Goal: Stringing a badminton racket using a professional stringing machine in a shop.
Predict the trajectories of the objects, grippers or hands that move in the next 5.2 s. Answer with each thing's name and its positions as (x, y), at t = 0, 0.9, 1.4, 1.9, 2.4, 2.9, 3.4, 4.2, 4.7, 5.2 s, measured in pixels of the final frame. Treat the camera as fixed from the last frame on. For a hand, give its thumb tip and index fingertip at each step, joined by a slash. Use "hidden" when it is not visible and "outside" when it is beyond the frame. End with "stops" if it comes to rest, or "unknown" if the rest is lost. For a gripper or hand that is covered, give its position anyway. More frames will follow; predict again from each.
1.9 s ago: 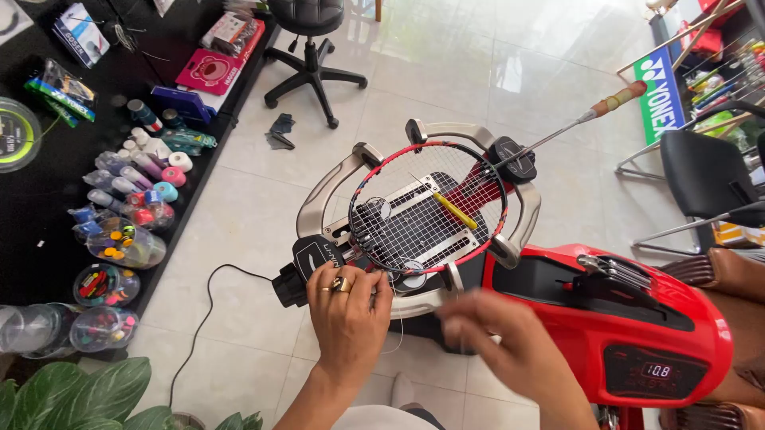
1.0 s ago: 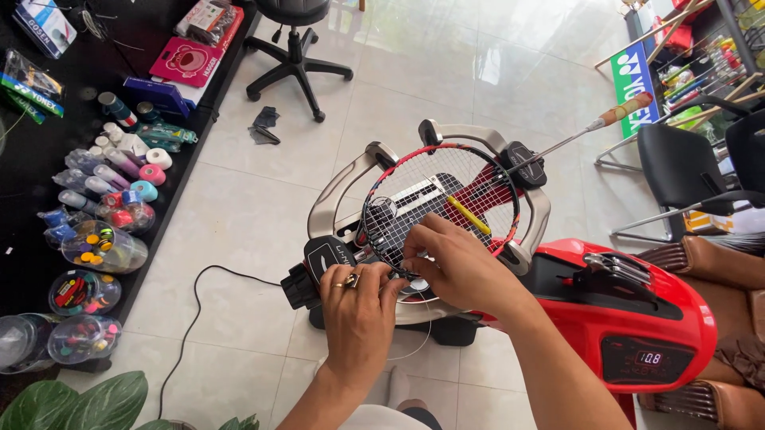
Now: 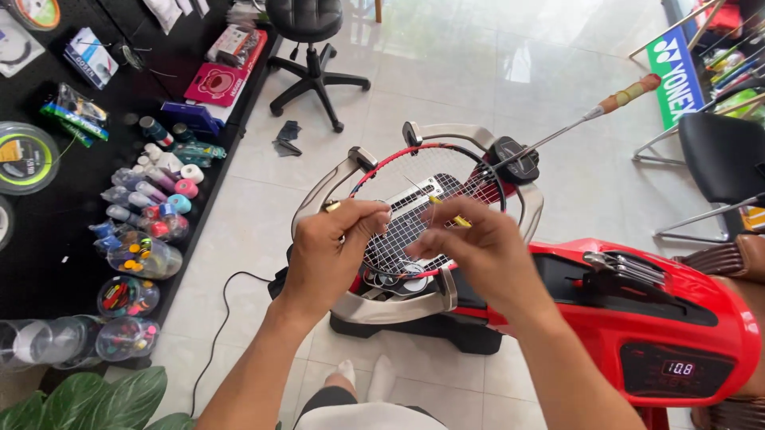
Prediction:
white racket string end: (406, 221) (399, 221) (400, 256) (391, 280) (403, 261) (427, 237) (427, 240) (412, 242) (396, 265) (370, 208)
left hand: (381, 215)/(384, 207) (397, 191)/(399, 180) (384, 351)/(391, 349) (375, 295)/(389, 289) (332, 326)/(339, 312) (351, 308)/(350, 295) (366, 300)/(365, 290) (371, 289)/(369, 277) (370, 286)/(370, 277) (336, 319)/(334, 316)
right hand: (429, 236)/(427, 226) (399, 261)/(409, 258) (399, 257)/(412, 259) (387, 281)/(396, 270) (388, 279)/(393, 277) (384, 272)/(387, 260) (387, 264)/(385, 260) (411, 246)/(370, 237) (373, 270)/(364, 263) (391, 181)/(384, 189)

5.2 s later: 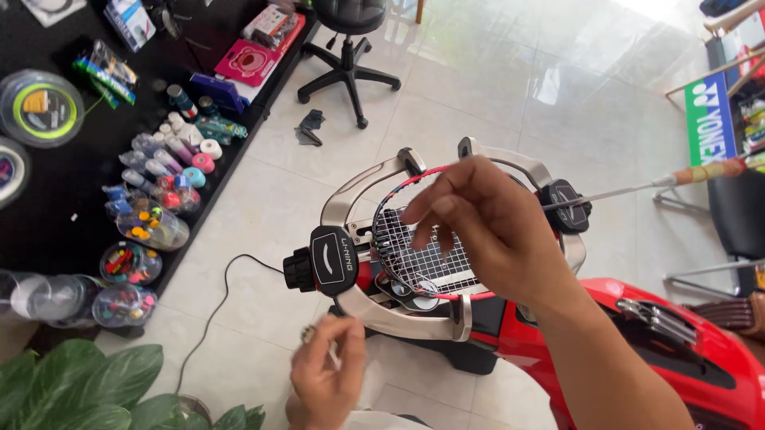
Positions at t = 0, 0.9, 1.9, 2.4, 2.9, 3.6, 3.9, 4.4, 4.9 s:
red badminton racket: (458, 231) (471, 236) (469, 231) (457, 224) (452, 221) (450, 223) (447, 222) stops
silver and black racket mounting turntable: (451, 242) (456, 245) (448, 244) (442, 238) (437, 237) (432, 238) (428, 236) (423, 238) (421, 239)
white racket string end: (418, 221) (426, 287) (441, 332) (452, 326) (454, 318) (479, 298) (489, 295) (463, 312) (490, 298)
left hand: (356, 324)/(354, 321) (414, 267)/(431, 267) (447, 294)/(446, 292) (452, 297)/(452, 292) (456, 298)/(456, 292) (473, 291)/(461, 295) (466, 288)/(460, 295) (457, 301)/(454, 315) (525, 302)/(503, 296)
right hand: (444, 197)/(435, 203) (390, 321)/(413, 306) (464, 316)/(474, 307) (472, 315)/(479, 307) stops

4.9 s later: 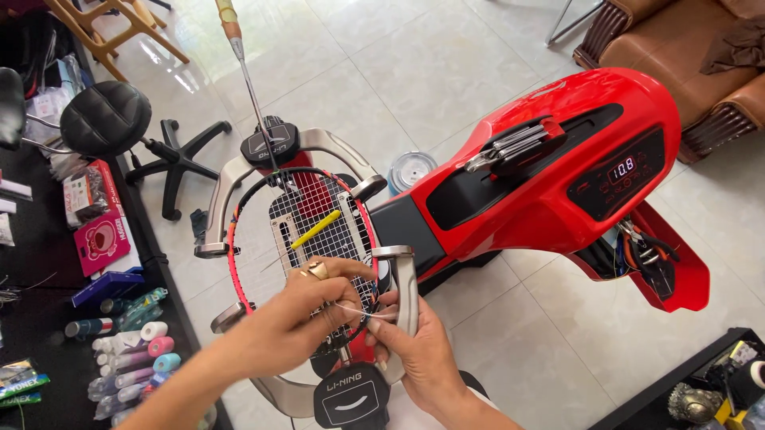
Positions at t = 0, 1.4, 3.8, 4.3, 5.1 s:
silver and black racket mounting turntable: (311, 272) (312, 268) (260, 308) stops
white racket string end: (361, 312) (294, 313) hidden hidden hidden
left hand: (362, 317)/(348, 324) (356, 266)/(358, 291) unknown
right hand: (377, 322)/(383, 298) (388, 313)/(384, 288) (663, 254)/(657, 249) (646, 243)/(639, 236) outside

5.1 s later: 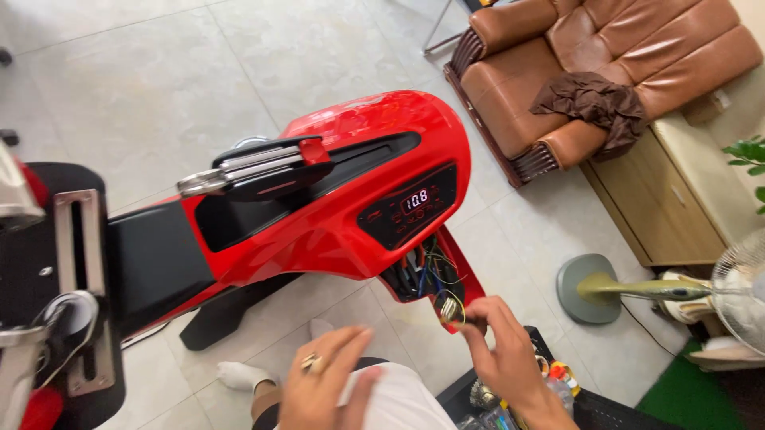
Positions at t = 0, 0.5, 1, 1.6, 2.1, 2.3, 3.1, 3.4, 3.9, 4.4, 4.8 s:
red badminton racket: hidden outside outside outside outside outside outside (25, 289) (50, 291) outside outside
silver and black racket mounting turntable: (50, 299) (50, 299) (50, 299) outside outside outside outside outside outside outside (36, 287)
white racket string end: hidden hidden hidden outside outside outside (67, 289) (69, 292) (21, 276) outside outside
metal starting clamp with black handles: (460, 315) (223, 415) outside outside outside outside (6, 390) (11, 387) (10, 336) outside (168, 378)
left hand: (370, 372)/(356, 337) outside/(209, 419) outside outside outside outside outside outside outside outside outside
right hand: (462, 323)/(469, 313) outside/(239, 367) outside outside outside outside (13, 377)/(11, 429) (13, 379)/outside outside/(23, 389) outside (152, 378)/(164, 383)

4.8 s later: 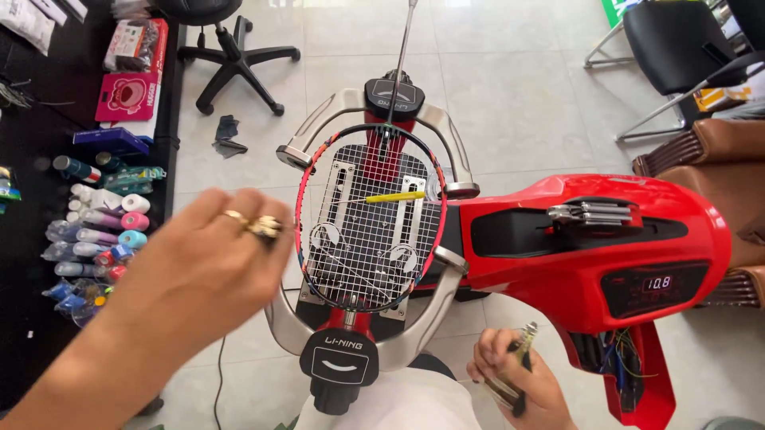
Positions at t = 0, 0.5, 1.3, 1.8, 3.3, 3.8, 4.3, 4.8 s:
white racket string end: (341, 265) (361, 268) (399, 343) (405, 320) (342, 337) (347, 349) (343, 356) (310, 356)
metal starting clamp with black handles: (516, 361) (507, 359) (452, 374) (455, 307) (354, 341) (372, 367) (366, 368) (326, 376)
left hand: (254, 241)/(264, 214) (329, 301)/(336, 301) (379, 328)/(390, 322) outside/(424, 428) (354, 356)/(362, 343) (338, 367)/(339, 354) (344, 373)/(341, 357) (339, 365)/(336, 352)
right hand: (513, 355)/(500, 362) (490, 347)/(483, 359) (425, 360)/(433, 345) (422, 315)/(425, 311) (353, 356)/(368, 344) (340, 389)/(358, 362) (341, 395)/(364, 368) (340, 389)/(295, 362)

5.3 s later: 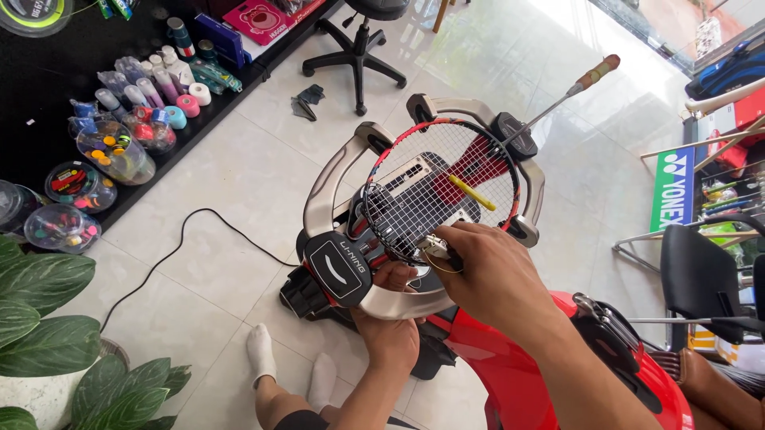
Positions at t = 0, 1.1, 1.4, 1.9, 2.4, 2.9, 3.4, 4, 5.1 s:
red badminton racket: (440, 191) (440, 191) (440, 191) (440, 191) (452, 202) (459, 206) (472, 213) stops
silver and black racket mounting turntable: (421, 209) (421, 209) (421, 209) (421, 209) (432, 215) (438, 217) (451, 224) stops
white racket string end: (409, 253) (402, 249) (406, 249) (440, 218) (478, 230) (478, 241) (544, 197) (605, 282) (450, 300)
metal starting clamp with black handles: (438, 250) (420, 251) (432, 240) (481, 211) (520, 227) (501, 252) (619, 183) (714, 348) (510, 414)
left hand: (400, 272)/(401, 269) (406, 273)/(403, 251) (410, 269)/(401, 246) (415, 249)/(405, 224) (446, 238)/(449, 224) (477, 260)/(483, 244) (505, 193)/(509, 192) (516, 245)/(517, 251) (468, 259)/(458, 260)
right hand: (436, 261)/(440, 252) (430, 265)/(424, 242) (433, 253)/(434, 233) (457, 214)/(479, 215) (515, 231)/(523, 223) (490, 264)/(494, 243) (604, 195)/(619, 187) outside/(749, 314) (538, 412)/(515, 387)

